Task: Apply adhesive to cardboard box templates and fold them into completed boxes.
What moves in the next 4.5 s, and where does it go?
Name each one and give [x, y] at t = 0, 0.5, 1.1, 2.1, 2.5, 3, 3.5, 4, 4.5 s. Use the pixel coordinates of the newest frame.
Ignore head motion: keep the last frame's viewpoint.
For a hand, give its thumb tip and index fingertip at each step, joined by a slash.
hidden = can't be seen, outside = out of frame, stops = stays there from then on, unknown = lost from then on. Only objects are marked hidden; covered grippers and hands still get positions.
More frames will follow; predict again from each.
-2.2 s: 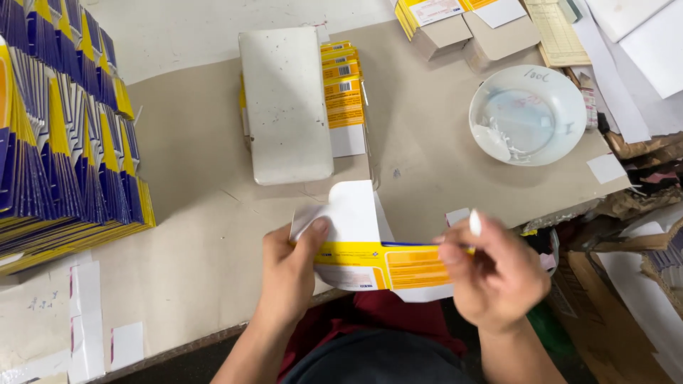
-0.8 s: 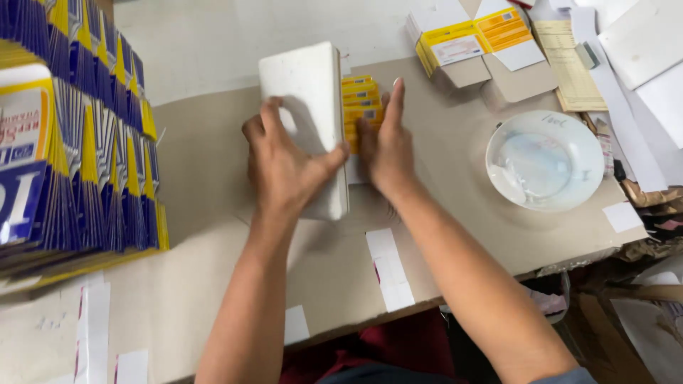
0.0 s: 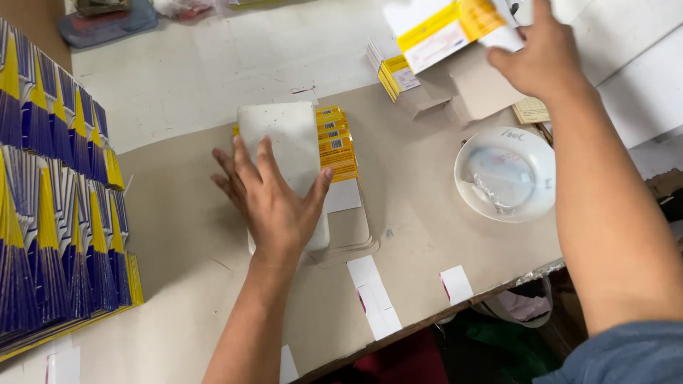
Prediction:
yellow and white cardboard box template: [461, 27] [382, 316] [360, 328] [372, 332] [393, 345] [397, 354] [393, 344] [411, 307] [394, 156]
left hand: [327, 176]/[264, 138] [314, 292]/[329, 305] [313, 304]/[315, 270] [319, 311]/[305, 262] [331, 317]/[343, 284] [360, 363]/[375, 334] [340, 306]/[348, 270] [353, 284]/[363, 281] [323, 173]/[248, 123]
right hand: [487, 68]/[525, 8] [464, 323]/[455, 239] [407, 290]/[400, 258] [411, 295]/[439, 246] [448, 308]/[517, 259] [467, 312]/[502, 272] [452, 305]/[492, 290] [453, 283]/[490, 221] [414, 137]/[458, 81]

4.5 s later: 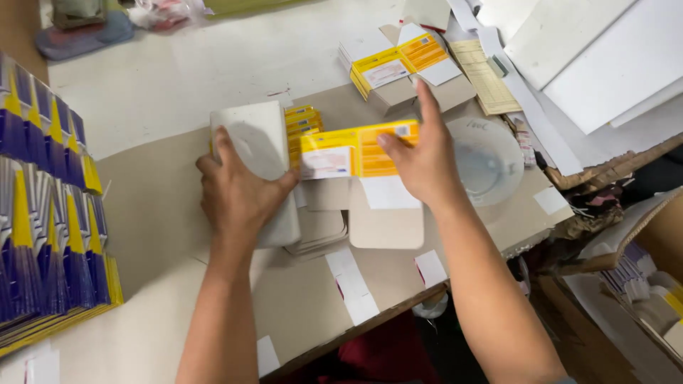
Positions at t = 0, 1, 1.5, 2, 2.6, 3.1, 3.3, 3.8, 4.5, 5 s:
yellow and white cardboard box template: [357, 153] [298, 163] stops
yellow and white cardboard box template: [403, 63] [357, 229] [332, 319] [349, 310] [336, 306] [336, 305] [338, 305] [326, 310] [339, 341] [365, 332]
left hand: [296, 174]/[217, 128] [296, 172]/[231, 136] [254, 324]/[292, 307] [295, 304]/[294, 270] [285, 283]/[299, 271] [287, 280]/[299, 263] [288, 280]/[299, 263] [291, 290]/[288, 245] [293, 327]/[313, 267] [311, 296]/[320, 262]

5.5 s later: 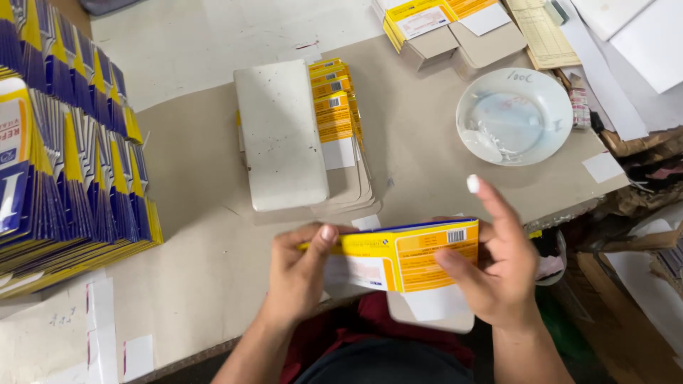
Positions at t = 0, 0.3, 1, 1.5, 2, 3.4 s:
white rectangular weight block: [281, 134] [272, 138] [278, 128] [266, 114] stops
yellow and white cardboard box template: [391, 259] [378, 141] [323, 109] [328, 127] stops
yellow and white cardboard box template: [445, 14] [445, 14] [445, 14] [445, 10] [358, 149] [361, 241]
left hand: [333, 232]/[353, 237] [314, 147]/[236, 106] [323, 145]/[250, 107] [316, 139]/[254, 109] [304, 202]/[300, 174] [312, 233]/[324, 218]
right hand: [450, 248]/[481, 183] [413, 127]/[446, 70] [334, 107]/[368, 61] [473, 42]/outside [422, 214]/[448, 143] [477, 169]/[476, 136]

